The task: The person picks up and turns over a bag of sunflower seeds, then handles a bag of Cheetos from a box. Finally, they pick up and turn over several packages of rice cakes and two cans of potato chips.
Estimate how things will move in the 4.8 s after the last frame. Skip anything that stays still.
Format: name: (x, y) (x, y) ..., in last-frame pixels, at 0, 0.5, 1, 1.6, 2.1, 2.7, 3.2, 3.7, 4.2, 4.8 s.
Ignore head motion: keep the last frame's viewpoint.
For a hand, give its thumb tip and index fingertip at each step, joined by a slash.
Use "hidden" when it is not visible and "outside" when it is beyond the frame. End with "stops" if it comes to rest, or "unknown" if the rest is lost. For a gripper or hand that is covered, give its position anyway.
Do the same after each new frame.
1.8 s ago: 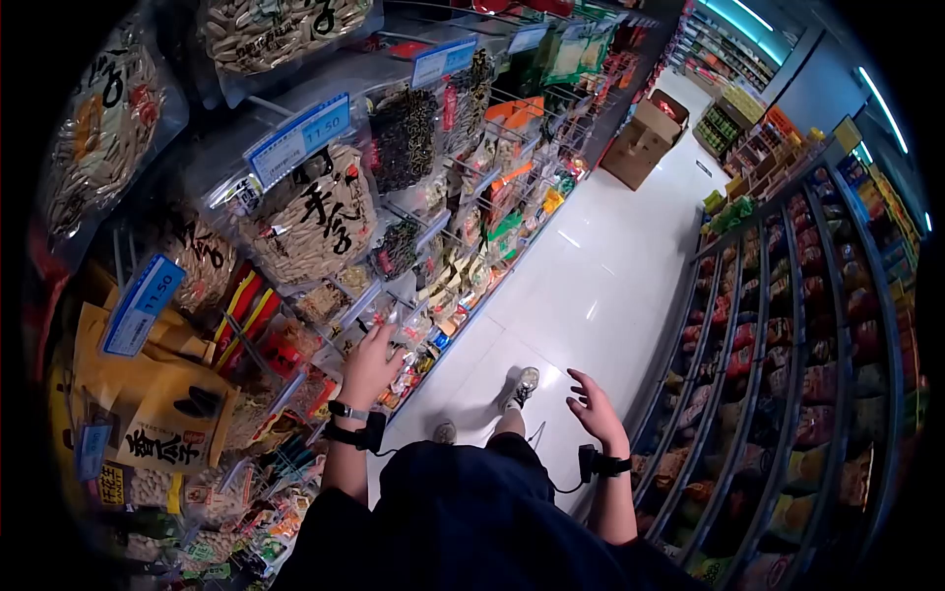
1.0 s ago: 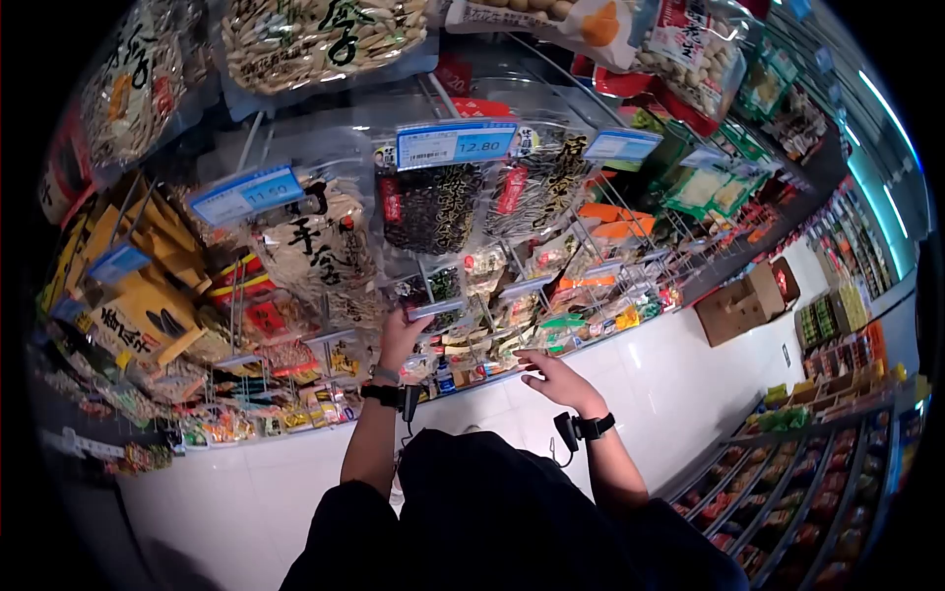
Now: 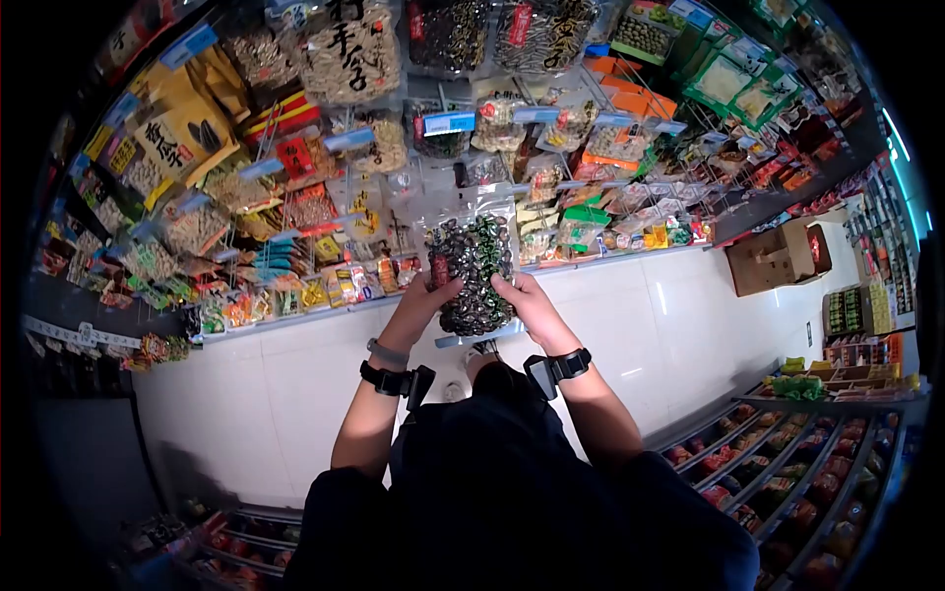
clear bag of dark seeds with green lettering: (470, 263) (481, 327) (513, 324) (613, 332) (597, 365) (657, 343) (664, 336) (588, 286) (501, 164) (462, 107)
left hand: (458, 278)/(459, 271) (467, 323)/(473, 308) (514, 337)/(506, 320) (583, 344)/(575, 331) (558, 390)/(559, 382) (595, 370)/(591, 356) (580, 354)/(581, 342) (532, 329)/(534, 320) (458, 196)/(453, 191) (437, 155)/(426, 150)
right hand: (493, 273)/(481, 279) (512, 323)/(494, 327) (525, 328)/(517, 315) (595, 344)/(596, 335) (580, 358)/(568, 352) (624, 364)/(612, 366) (634, 354)/(626, 363) (558, 313)/(551, 308) (494, 193)/(490, 188) (466, 152)/(472, 154)

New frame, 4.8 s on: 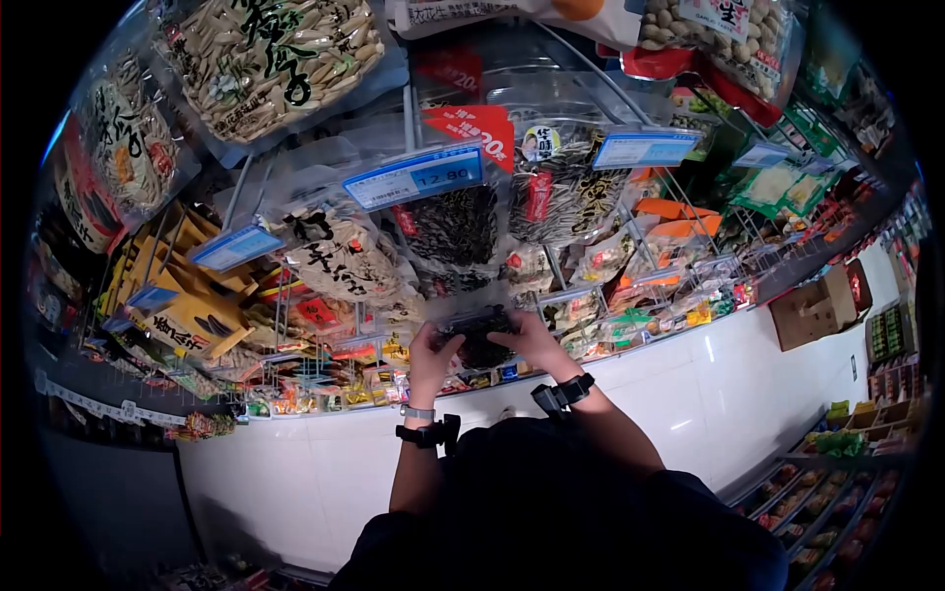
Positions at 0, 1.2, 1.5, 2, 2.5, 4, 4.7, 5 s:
clear bag of dark seeds with green lettering: (475, 331) (464, 302) stops
bag of dark seeds with red corner and yellow lettering: (450, 219) (450, 219) (450, 219) (445, 220) (485, 275) (600, 566) (559, 564) (550, 565)
left hand: (461, 332)/(449, 325) (437, 321)/(420, 310) (433, 332)/(431, 327) (445, 378)/(444, 374) (451, 384)/(453, 376) (585, 574)/(591, 562) (557, 571)/(551, 566) (552, 580)/(546, 571)
right hand: (491, 331)/(498, 327) (515, 352)/(520, 344) (519, 275)/(533, 223) (467, 244)/(500, 244) (541, 295)/(535, 266) (619, 572)/(606, 557) (573, 577)/(580, 558) (573, 577)/(569, 565)

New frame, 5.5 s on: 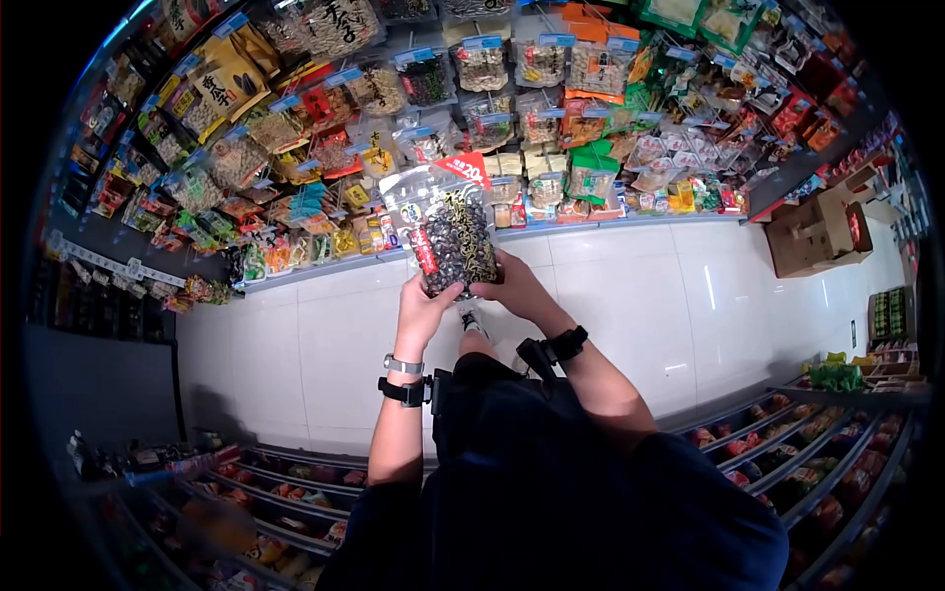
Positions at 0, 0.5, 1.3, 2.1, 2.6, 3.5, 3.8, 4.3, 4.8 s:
bag of dark seeds with red corner and yellow lettering: (446, 230) (460, 216) (420, 220) (425, 208) (424, 233) (463, 287) (471, 283) (462, 223) (432, 161)
left hand: (460, 283)/(457, 271) (469, 272)/(465, 264) (440, 272)/(431, 260) (425, 225)/(422, 219) (428, 239)/(428, 250) (437, 278)/(448, 289) (446, 279)/(457, 284) (450, 262)/(456, 258) (407, 190)/(420, 182)
right hand: (471, 285)/(472, 262) (485, 266)/(489, 245) (455, 227)/(445, 221) (446, 211)/(442, 198) (434, 232)/(436, 205) (484, 257)/(468, 267) (494, 255)/(479, 264) (489, 254)/(476, 235) (458, 198)/(459, 199)

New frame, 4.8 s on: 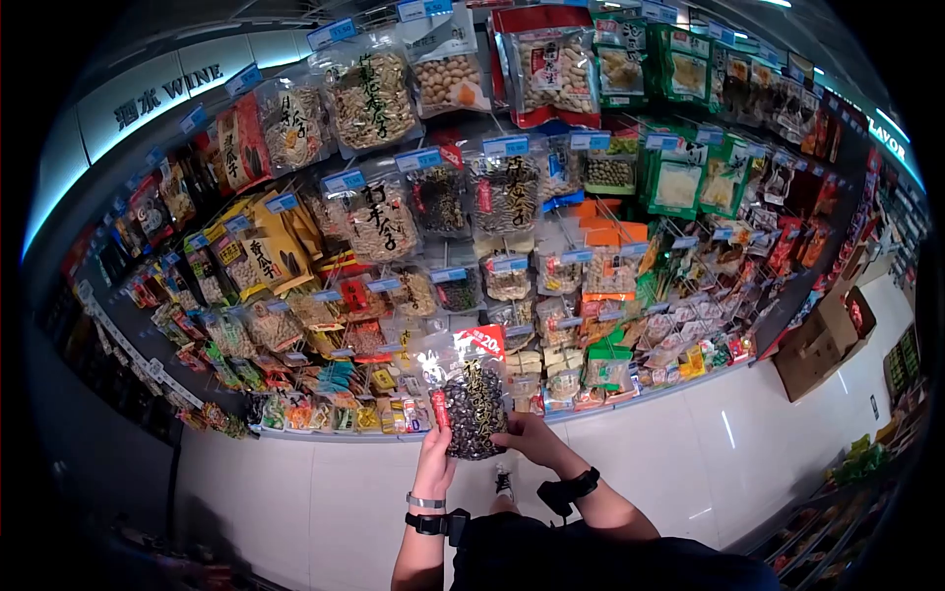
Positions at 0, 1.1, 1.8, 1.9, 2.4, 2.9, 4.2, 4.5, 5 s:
bag of dark seeds with red corner and yellow lettering: (468, 396) (404, 178) (406, 184) (404, 183) (405, 176) (411, 175) (427, 182) (437, 183) (427, 170)
left hand: (446, 422)/(457, 414) (417, 237)/(422, 231) (423, 245)/(427, 235) (424, 242)/(428, 234) (427, 234)/(431, 227) (430, 238)/(432, 232) (417, 222)/(405, 201) (415, 203)/(413, 183) (402, 183)/(403, 145)
right hand: (491, 433)/(492, 432) (452, 239)/(458, 225) (457, 245)/(463, 235) (457, 240)/(462, 229) (460, 234)/(467, 224) (461, 233)/(468, 223) (472, 243)/(477, 236) (482, 245)/(488, 238) (466, 237)/(469, 226)

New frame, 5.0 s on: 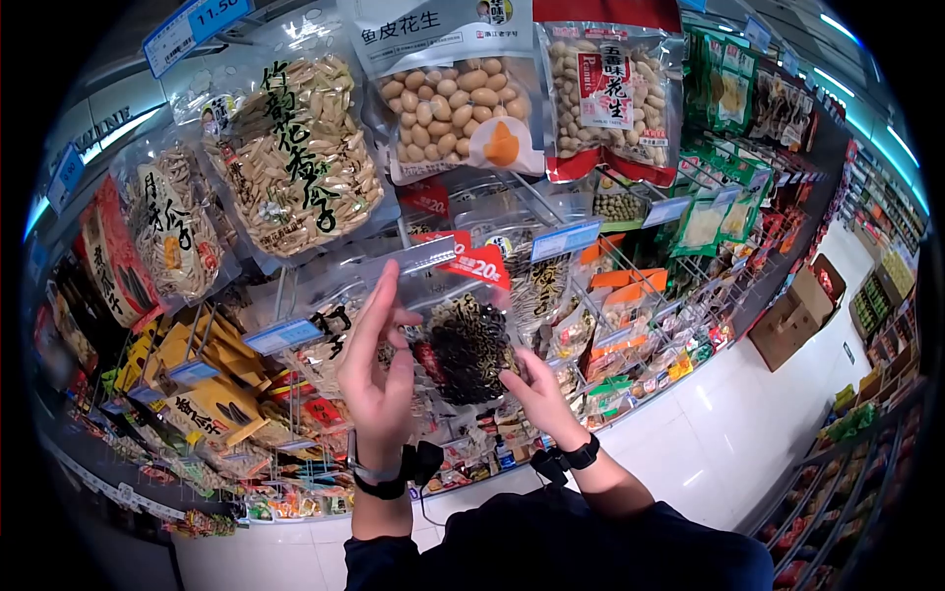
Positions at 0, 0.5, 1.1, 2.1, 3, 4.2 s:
bag of dark seeds with red corner and yellow lettering: (464, 337) (440, 337) (489, 304) (554, 337) hidden hidden
blue 12.80 price tag: (412, 259) (415, 285) (415, 285) (415, 285) hidden hidden
left hand: (402, 348)/(390, 274) (403, 341)/(397, 310) (465, 362)/(463, 334) (691, 430)/(689, 418) (812, 387)/(817, 374) (851, 331)/(853, 324)
right hand: (496, 371)/(493, 348) (473, 355)/(474, 344) (495, 338)/(493, 326) (748, 433)/(748, 418) (862, 441)/(865, 425) (874, 347)/(873, 343)

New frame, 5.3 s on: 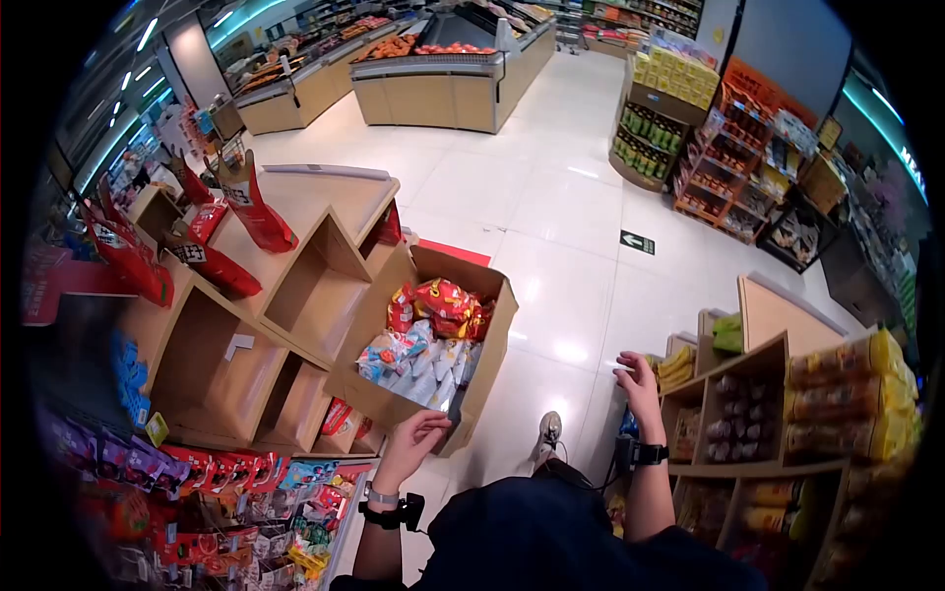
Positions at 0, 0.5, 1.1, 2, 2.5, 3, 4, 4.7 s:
left hand: (439, 430)/(445, 415) (508, 333)/(507, 325) (442, 292)/(426, 312) (478, 287)/(467, 290) (455, 296)/(428, 305) (456, 293)/(439, 299) (505, 203)/(487, 215) (588, 77)/(589, 80)
right hand: (617, 372)/(621, 355) (621, 265)/(617, 251) (577, 221)/(569, 210) (484, 235)/(460, 231) (451, 284)/(430, 285) (466, 273)/(458, 274) (608, 126)/(606, 129) (648, 110)/(644, 113)

